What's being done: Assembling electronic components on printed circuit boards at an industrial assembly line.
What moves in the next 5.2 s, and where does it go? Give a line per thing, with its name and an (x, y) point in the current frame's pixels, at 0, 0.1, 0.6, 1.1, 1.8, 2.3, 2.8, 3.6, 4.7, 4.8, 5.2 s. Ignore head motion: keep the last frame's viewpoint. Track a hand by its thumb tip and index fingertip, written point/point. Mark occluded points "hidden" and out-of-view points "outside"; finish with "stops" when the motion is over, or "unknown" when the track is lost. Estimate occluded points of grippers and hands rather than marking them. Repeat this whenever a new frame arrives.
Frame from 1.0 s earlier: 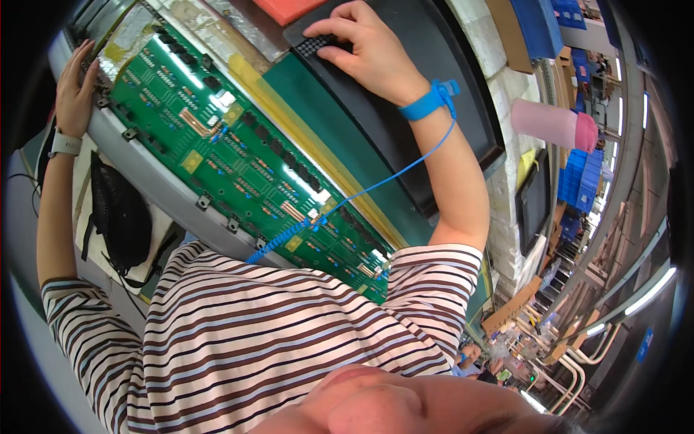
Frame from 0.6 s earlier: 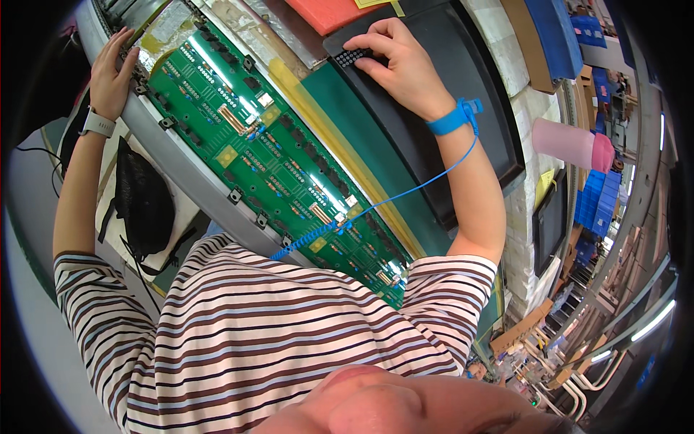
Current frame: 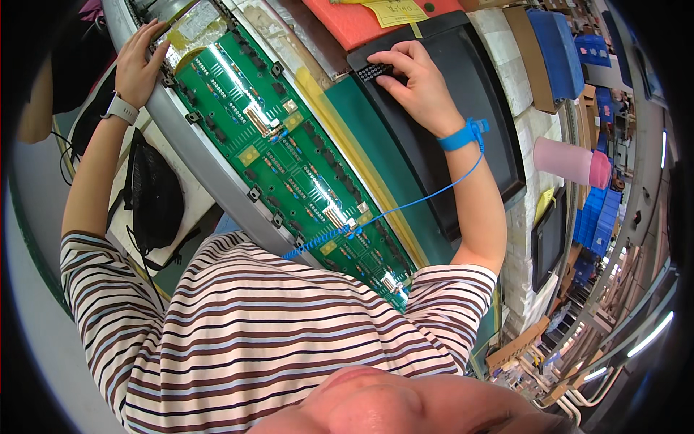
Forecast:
bunch of small black electronic components: (373, 72) (374, 71) (375, 71) (371, 68) (368, 70) (368, 69) (368, 69) (368, 69) hidden hidden (362, 58)
left hand: (164, 41)/(162, 20) (164, 41)/(162, 20) (164, 41)/(162, 21) (158, 41)/(158, 21) (157, 42)/(157, 22) (154, 42)/(154, 22) (156, 42)/(155, 22) (160, 40)/(157, 20) (206, 36)/(208, 24) (207, 41)/(210, 27) (214, 42)/(217, 31)
right hand: (382, 80)/(375, 63) (384, 79)/(377, 62) (385, 81)/(379, 59) (383, 78)/(380, 57) (387, 72)/(379, 58) (390, 71)/(385, 56) (378, 74)/(381, 58) (357, 87)/(382, 53) (348, 51)/(374, 22) (353, 49)/(379, 21) (335, 92)/(378, 47)

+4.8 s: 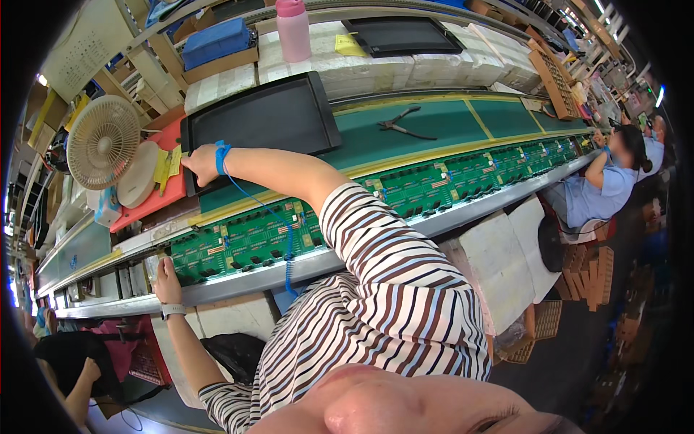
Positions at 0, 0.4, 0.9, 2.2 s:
bunch of small black electronic components: hidden (186, 188) (264, 239) (319, 190)
left hand: (168, 260)/(165, 258) (171, 257)/(170, 255) (183, 255)/(176, 251) (315, 207)/(306, 189)
right hand: (202, 185)/(191, 165) (197, 205)/(185, 178) (270, 263)/(248, 231) (311, 206)/(310, 177)

